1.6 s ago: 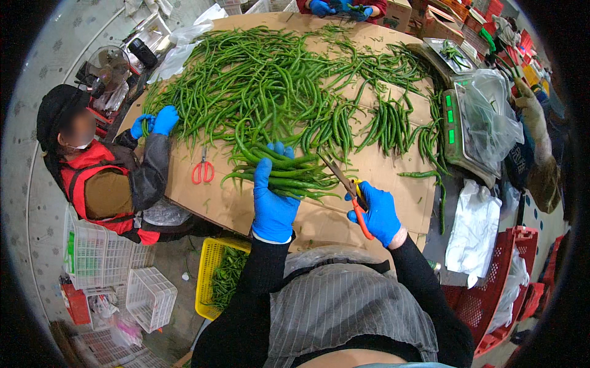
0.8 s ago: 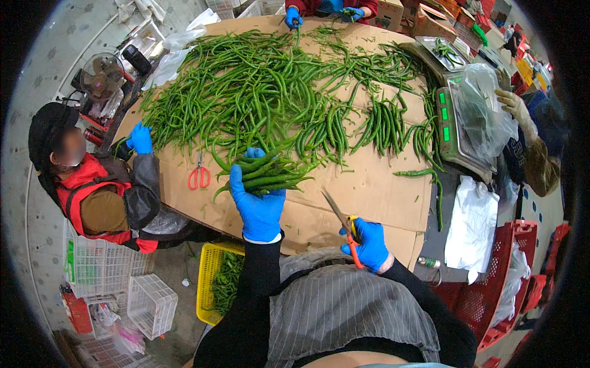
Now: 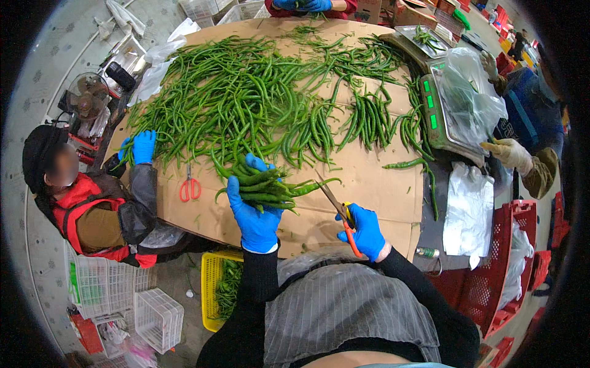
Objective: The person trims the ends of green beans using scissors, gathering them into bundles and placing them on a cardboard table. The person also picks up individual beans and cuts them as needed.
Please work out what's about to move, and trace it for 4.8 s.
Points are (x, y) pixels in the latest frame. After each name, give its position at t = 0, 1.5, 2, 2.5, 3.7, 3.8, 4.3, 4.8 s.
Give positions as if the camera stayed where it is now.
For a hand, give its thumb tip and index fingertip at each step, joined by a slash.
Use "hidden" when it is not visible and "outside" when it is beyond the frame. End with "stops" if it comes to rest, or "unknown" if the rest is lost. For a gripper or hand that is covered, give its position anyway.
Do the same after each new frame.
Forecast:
scissors with orange and yellow handles: (342, 213) (341, 221) (326, 212) (325, 211) (330, 218) (330, 219) (361, 199) (321, 213)
bunch of long green peppers: (265, 188) (249, 193) (251, 195) (254, 196) (264, 202) (264, 202) (262, 203) (269, 198)
left hand: (230, 180)/(244, 157) (224, 204)/(220, 159) (230, 206)/(228, 159) (231, 205)/(233, 162) (231, 203)/(241, 166) (231, 203)/(241, 167) (230, 205)/(238, 166) (250, 208)/(260, 164)
right hand: (340, 233)/(345, 219) (331, 241)/(345, 230) (320, 241)/(341, 218) (318, 238)/(337, 214) (324, 242)/(342, 218) (323, 241)/(343, 221) (343, 217)/(356, 205) (319, 215)/(326, 195)

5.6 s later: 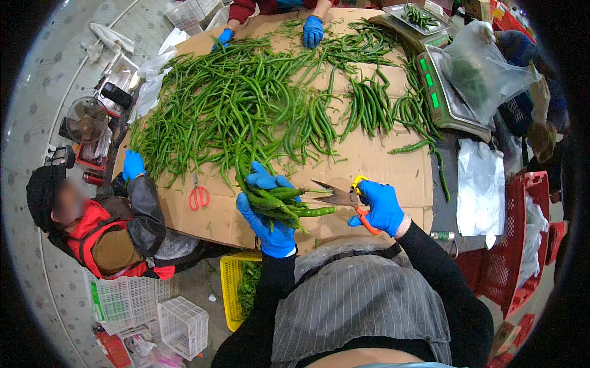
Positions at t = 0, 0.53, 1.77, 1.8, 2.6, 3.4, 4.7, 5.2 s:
scissors with orange and yellow handles: (349, 199) (340, 199) (345, 205) (346, 205) (355, 199) (366, 225) (349, 212) (336, 226)
bunch of long green peppers: (275, 202) (279, 203) (278, 196) (278, 196) (282, 197) (275, 199) (266, 212) (265, 223)
left hand: (240, 195)/(252, 164) (244, 197)/(256, 165) (248, 192)/(258, 173) (248, 191)/(258, 173) (261, 185)/(269, 176) (239, 192)/(251, 166) (232, 198)/(242, 173) (233, 198)/(236, 183)
right hand: (346, 224)/(355, 188) (338, 226)/(347, 188) (342, 232)/(355, 200) (343, 232)/(357, 201) (359, 222)/(373, 194) (356, 244)/(371, 219) (343, 234)/(353, 214) (334, 248)/(350, 219)

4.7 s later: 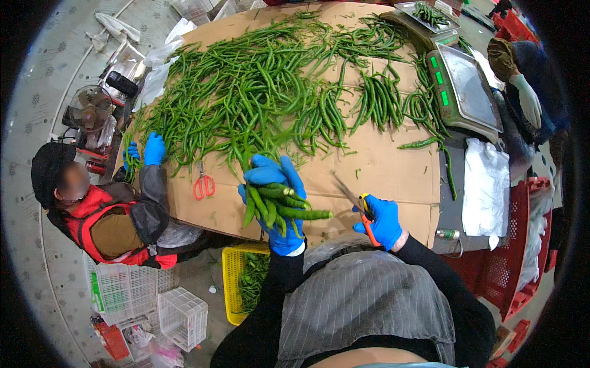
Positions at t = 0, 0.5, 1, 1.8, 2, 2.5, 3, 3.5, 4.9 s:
scissors with orange and yellow handles: (359, 205) (345, 218) (369, 190) (390, 193) stops
bunch of long green peppers: (277, 201) (275, 212) (279, 208) (358, 178) (362, 175) (359, 192) (361, 190) (364, 178) (440, 70)
left hand: (241, 186)/(253, 160) (243, 186)/(247, 170) (244, 205)/(257, 178) (371, 211)/(365, 178) (378, 202)/(371, 174) (350, 173)/(364, 174) (344, 164)/(364, 167) (360, 181)/(370, 172) (346, 185)/(344, 169)
right hand: (351, 228)/(362, 207) (342, 241)/(358, 213) (363, 209)/(377, 203) (341, 230)/(363, 170) (347, 220)/(365, 167) (378, 183)/(360, 180) (381, 175)/(361, 178) (377, 182)/(363, 178) (426, 88)/(446, 82)

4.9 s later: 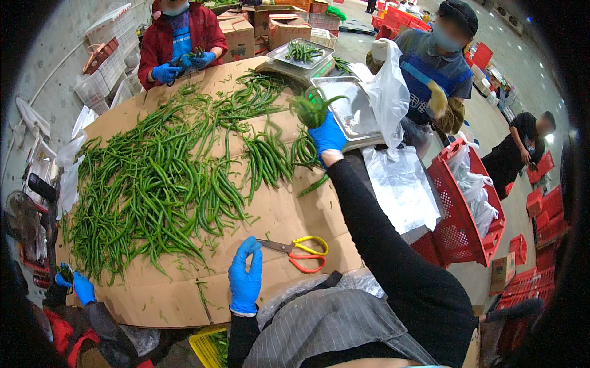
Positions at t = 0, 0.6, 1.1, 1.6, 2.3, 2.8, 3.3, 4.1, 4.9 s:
bunch of long green peppers: (313, 108) (285, 148) stops
small bunch of long green peppers: hidden hidden hidden hidden hidden (232, 237) (262, 240) (241, 302) (213, 295)
single long green pepper: hidden hidden hidden hidden hidden hidden hidden (215, 243) (225, 170)
left hand: (257, 253)/(250, 240) (238, 237)/(227, 224) (224, 196)/(210, 171) (201, 215)/(188, 190) (169, 225)/(147, 209) (195, 234)/(176, 225) (258, 259)/(246, 235) (222, 281)/(230, 271) (210, 297)/(211, 281)
right hand: (303, 130)/(321, 116) (288, 199)/(288, 180) (291, 260)/(289, 239) (285, 257)/(285, 240) (287, 254)/(286, 239) (260, 240)/(248, 227) (260, 245)/(254, 248) (240, 237)/(236, 232) (245, 195)/(243, 188)

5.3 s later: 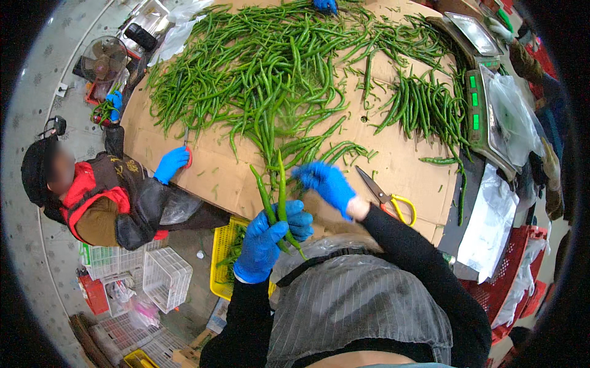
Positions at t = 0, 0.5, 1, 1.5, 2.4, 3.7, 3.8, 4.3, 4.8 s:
small bunch of long green peppers: (276, 204) (258, 206) (289, 202) (274, 203) (248, 209) (264, 205) (264, 204) (271, 198) (289, 203)
single long green pepper: hidden (309, 162) (301, 203) hidden hidden hidden hidden hidden hidden
single long green pepper: hidden hidden hidden hidden hidden (332, 126) (336, 124) (357, 119) hidden
left hand: (285, 224)/(293, 202) (253, 201)/(258, 186) (291, 194)/(290, 179) (266, 192)/(266, 175) (243, 199)/(246, 182) (270, 200)/(270, 188) (269, 199)/(269, 188) (276, 193)/(277, 179) (297, 209)/(299, 195)
right hand: (303, 179)/(296, 174) (335, 168)/(332, 159) (322, 205)/(320, 195) (325, 148)/(322, 141) (338, 163)/(328, 158) (320, 150)/(319, 145) (326, 146)/(324, 143) (348, 118)/(351, 119) (312, 177)/(310, 173)

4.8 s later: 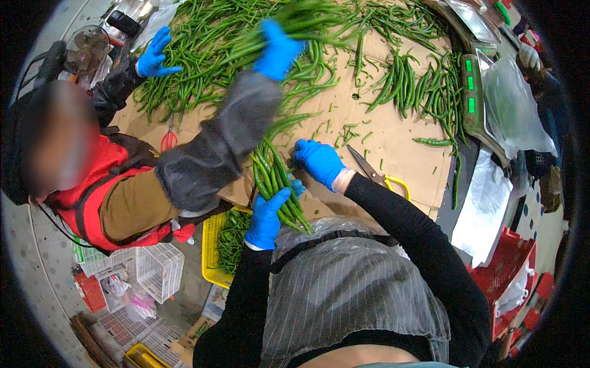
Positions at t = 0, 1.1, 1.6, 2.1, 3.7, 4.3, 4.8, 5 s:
small bunch of long green peppers: (277, 186) (334, 191) (316, 184) (273, 199) (268, 193) (269, 186) (317, 164) (331, 164)
single long green pepper: hidden (345, 175) (346, 163) hidden hidden hidden hidden hidden
left hand: (285, 191)/(286, 176) (326, 168)/(340, 157) (314, 169)/(317, 155) (268, 186)/(268, 169) (262, 184)/(261, 173) (258, 170)/(262, 157) (307, 148)/(317, 142) (322, 144)/(334, 145)
right hand: (299, 157)/(297, 153) (367, 198)/(359, 206) (380, 183)/(369, 176) (351, 159)/(356, 154) (322, 145)/(325, 138) (294, 95)/(293, 93) (358, 157)/(357, 147) (357, 183)/(356, 171)

